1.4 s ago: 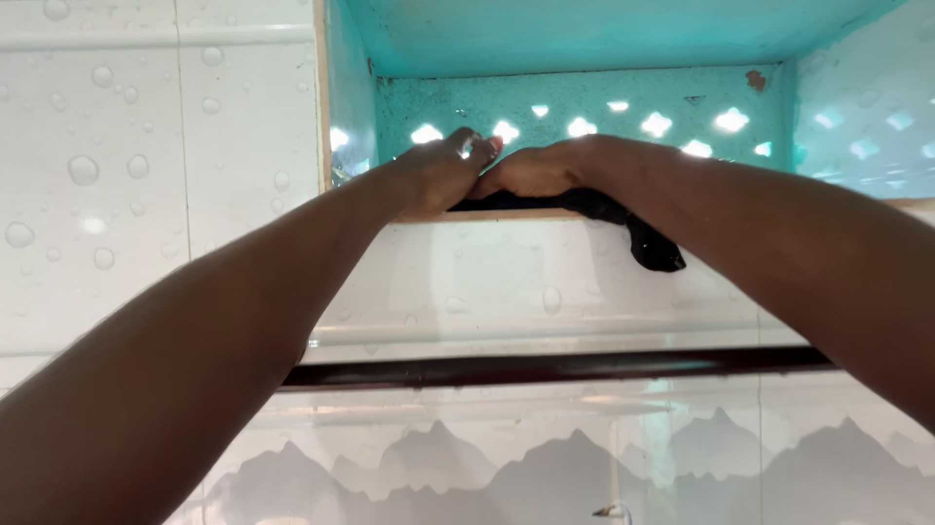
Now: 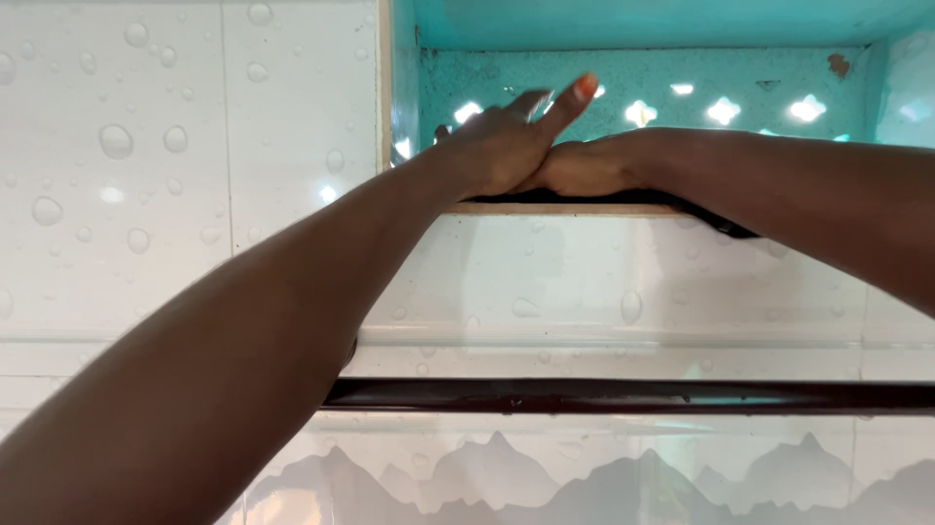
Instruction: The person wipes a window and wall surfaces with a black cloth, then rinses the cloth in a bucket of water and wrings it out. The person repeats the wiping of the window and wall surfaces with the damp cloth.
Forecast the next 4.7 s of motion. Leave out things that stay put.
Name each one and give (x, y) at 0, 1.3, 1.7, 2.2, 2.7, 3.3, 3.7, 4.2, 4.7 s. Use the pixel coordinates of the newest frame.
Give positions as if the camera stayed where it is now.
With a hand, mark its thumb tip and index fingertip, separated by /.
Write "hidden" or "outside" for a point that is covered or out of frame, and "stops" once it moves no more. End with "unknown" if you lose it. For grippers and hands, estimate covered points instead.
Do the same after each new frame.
black cloth: (643, 200) (595, 193) (590, 204) (616, 214) (618, 201) (597, 192) (605, 223) (814, 218) (730, 209)
left hand: (578, 96)/(537, 91) (555, 56)/(520, 56) (566, 80)/(534, 72) (551, 66)/(532, 63) outside outside (623, 63)/(564, 79) (756, 43)/(651, 34) outside/(704, 7)
right hand: (500, 184)/(511, 187) (494, 177)/(499, 156) (473, 187)/(479, 176) (474, 175)/(465, 169) (547, 154)/(495, 145) (516, 131)/(524, 111) (514, 173)/(515, 169) (691, 196)/(679, 190) (554, 186)/(520, 179)

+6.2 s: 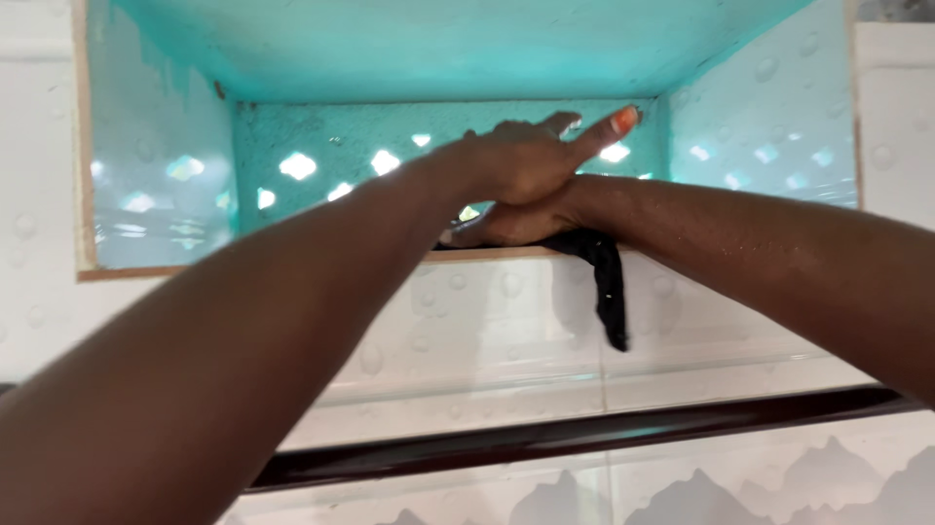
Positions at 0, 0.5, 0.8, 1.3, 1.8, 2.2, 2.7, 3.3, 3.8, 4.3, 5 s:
black cloth: (596, 260) (728, 234) (736, 239) (805, 262) (798, 185) (827, 282) (769, 304) (717, 279) (633, 286) (452, 329) (267, 399)
left hand: (624, 128)/(592, 133) (687, 186)/(638, 172) (684, 193)/(640, 196) (674, 204)/(620, 164) (731, 175)/(663, 117) (701, 199)/(643, 155) (723, 179)/(650, 154) (613, 151)/(558, 140) (482, 168)/(460, 162) (343, 141)/(344, 192) (191, 298)/(206, 238)
right hand: (445, 231)/(457, 223) (634, 246)/(636, 242) (661, 249)/(660, 243) (730, 239)/(718, 224) (746, 103)/(729, 123) (699, 211)/(717, 186) (658, 215)/(670, 211) (643, 203)/(669, 178) (466, 228)/(501, 219) (266, 265)/(290, 237) (249, 322)/(202, 332)

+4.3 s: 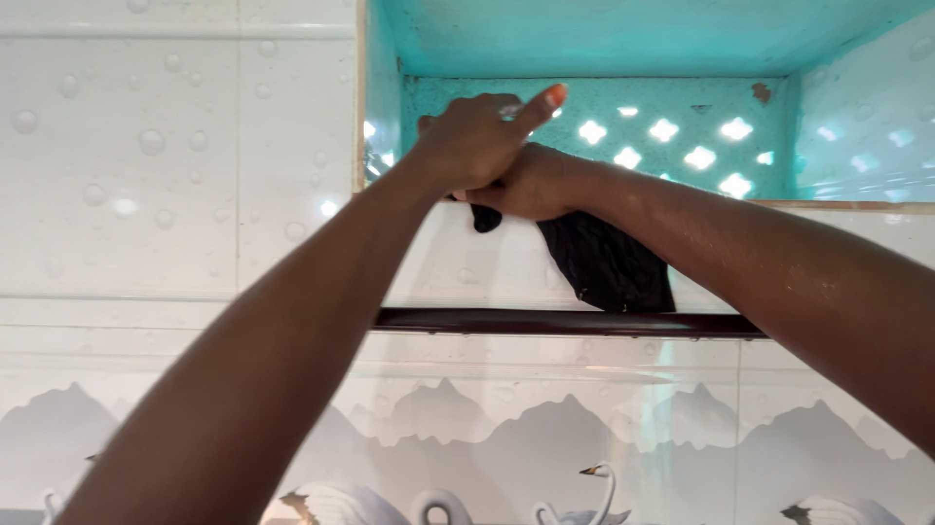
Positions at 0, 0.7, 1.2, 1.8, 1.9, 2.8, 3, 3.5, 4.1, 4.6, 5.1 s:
black cloth: (602, 262) (493, 286) (482, 284) (416, 269) (417, 270) (789, 233) outside (851, 311) outside outside outside
left hand: (556, 100)/(517, 147) (445, 210)/(454, 168) (440, 259)/(448, 219) (378, 130)/(371, 169) (359, 135)/(358, 172) (779, 273)/(707, 230) (798, 269)/(714, 236) (847, 442)/(931, 396) (832, 443)/(832, 371) (833, 448)/(816, 377) (801, 494)/(798, 432)
right hand: (463, 199)/(469, 182) (490, 228)/(457, 233) (462, 433)/(445, 389) (366, 260)/(349, 198) (379, 275)/(348, 219) (801, 257)/(848, 182) outside (867, 324)/(902, 267) outside outside outside

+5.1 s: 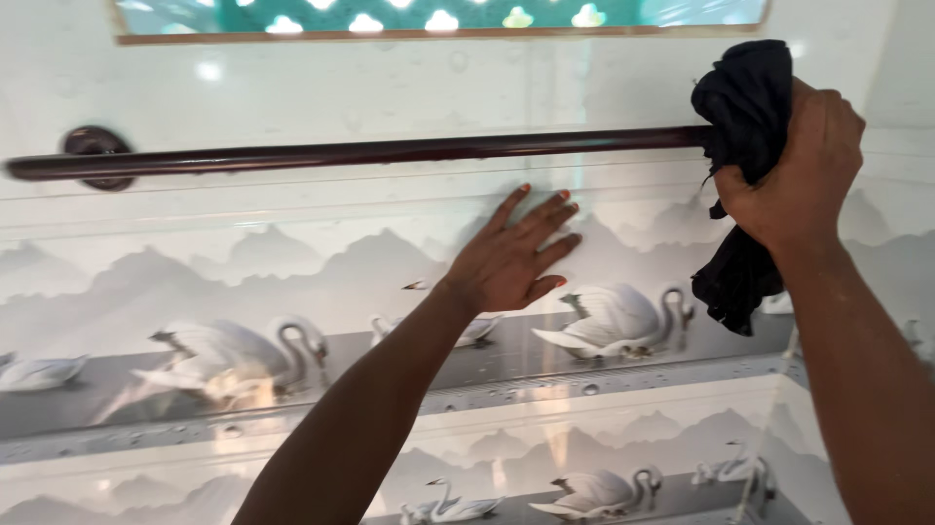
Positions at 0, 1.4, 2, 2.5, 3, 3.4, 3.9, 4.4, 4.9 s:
black cloth: (742, 160) (168, 243) (56, 408) outside hidden hidden hidden hidden hidden
left hand: (568, 280)/(577, 237) (83, 339)/(87, 313) outside outside unknown
right hand: (735, 164)/(774, 104) (71, 193)/(21, 155) (25, 333)/outside outside unknown

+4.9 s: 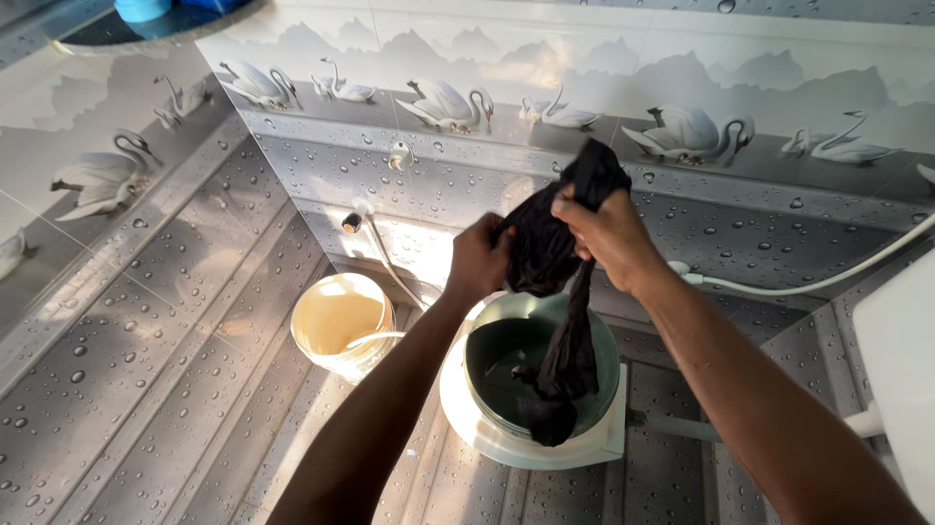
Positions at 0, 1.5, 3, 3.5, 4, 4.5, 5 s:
black cloth: (567, 277) (534, 372) (564, 317) (558, 351) (551, 357) (545, 362) (557, 349)
green bucket: (541, 367) (554, 365) (568, 355) (568, 350) (569, 347) (550, 336) (552, 350)
left hand: (512, 228)/(505, 234) (517, 310)/(530, 285) (545, 297)/(563, 277) (542, 294)/(560, 276) (558, 309)/(580, 290) (506, 294)/(521, 271) (481, 345)/(477, 317)
right hand: (556, 208)/(562, 212) (560, 354)/(552, 342) (594, 292)/(587, 290) (552, 334)/(553, 336) (535, 360)/(546, 352) (543, 347)/(546, 346) (533, 309)/(547, 308)

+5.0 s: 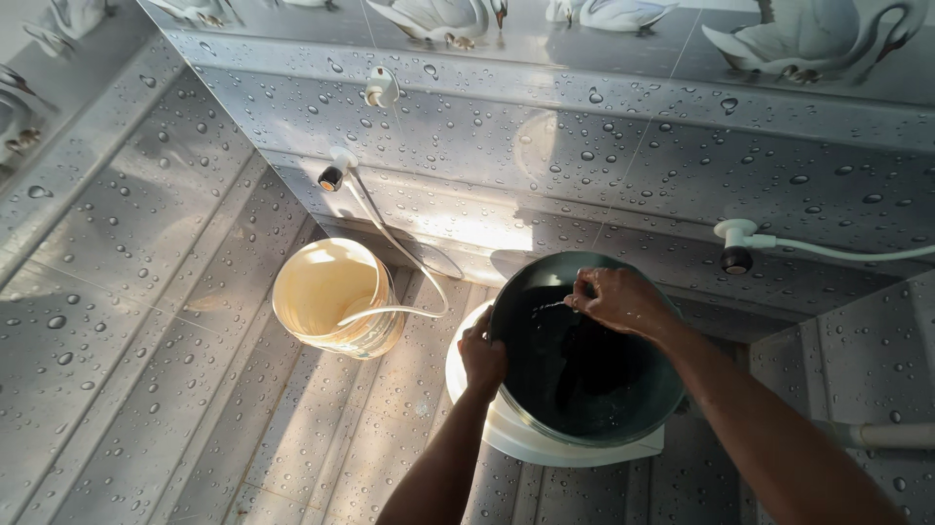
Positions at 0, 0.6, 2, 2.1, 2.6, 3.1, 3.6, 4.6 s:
black cloth: (599, 357) (609, 334) (638, 359) (636, 365) (590, 299) (667, 330) (613, 350) (674, 386)
left hand: (495, 344)/(489, 307) (581, 296)/(611, 320) (617, 393)/(637, 364) (616, 394)/(646, 372) (558, 283)/(581, 283) (680, 341)/(682, 326) (647, 366)/(631, 357) (679, 365)/(686, 388)
right hand: (566, 305)/(584, 300) (592, 287)/(611, 279) (675, 247)/(652, 269) (642, 237)/(639, 262) (529, 380)/(566, 283) (750, 310)/(671, 222) (582, 318)/(582, 305) (665, 257)/(542, 251)

